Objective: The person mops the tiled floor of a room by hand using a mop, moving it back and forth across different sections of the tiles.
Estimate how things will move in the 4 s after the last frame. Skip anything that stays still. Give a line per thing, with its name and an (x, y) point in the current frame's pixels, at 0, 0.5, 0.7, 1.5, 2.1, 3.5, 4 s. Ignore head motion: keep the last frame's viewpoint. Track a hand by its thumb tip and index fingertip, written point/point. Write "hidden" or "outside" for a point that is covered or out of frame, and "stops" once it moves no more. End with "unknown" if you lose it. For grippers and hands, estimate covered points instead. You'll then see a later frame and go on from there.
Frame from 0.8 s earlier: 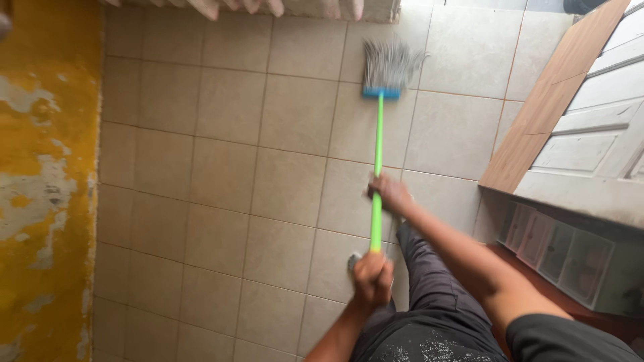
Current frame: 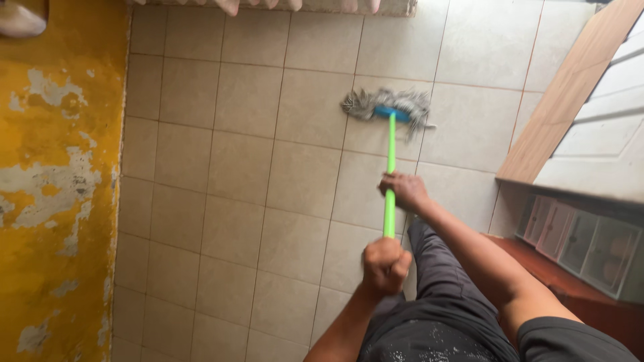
string mop with green handle and blue head: (391, 156) (451, 23) (452, 33) (369, 195) (443, 27) (363, 101) (384, 129)
left hand: (406, 255)/(396, 265) (465, 83)/(450, 105) (459, 110)/(450, 125) (352, 313)/(349, 320) (460, 90)/(453, 107) (356, 191)/(357, 186) (357, 225)/(357, 239)
right hand: (382, 190)/(384, 185) (431, 70)/(440, 70) (431, 89)/(437, 88) (351, 235)/(358, 233) (430, 77)/(437, 74) (359, 145)/(363, 141) (360, 180)/(372, 180)

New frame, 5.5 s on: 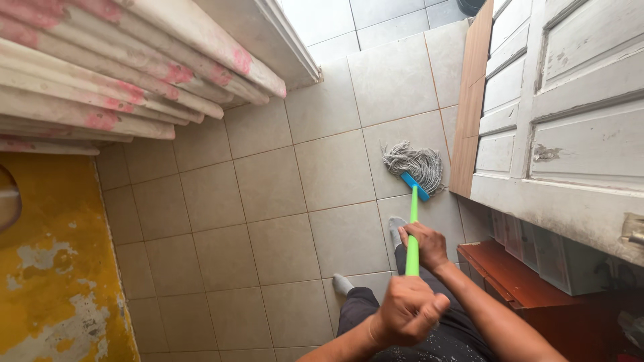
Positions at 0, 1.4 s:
string mop with green handle and blue head: (414, 211) (417, 190)
left hand: (442, 300)/(424, 319) (435, 289)/(415, 307)

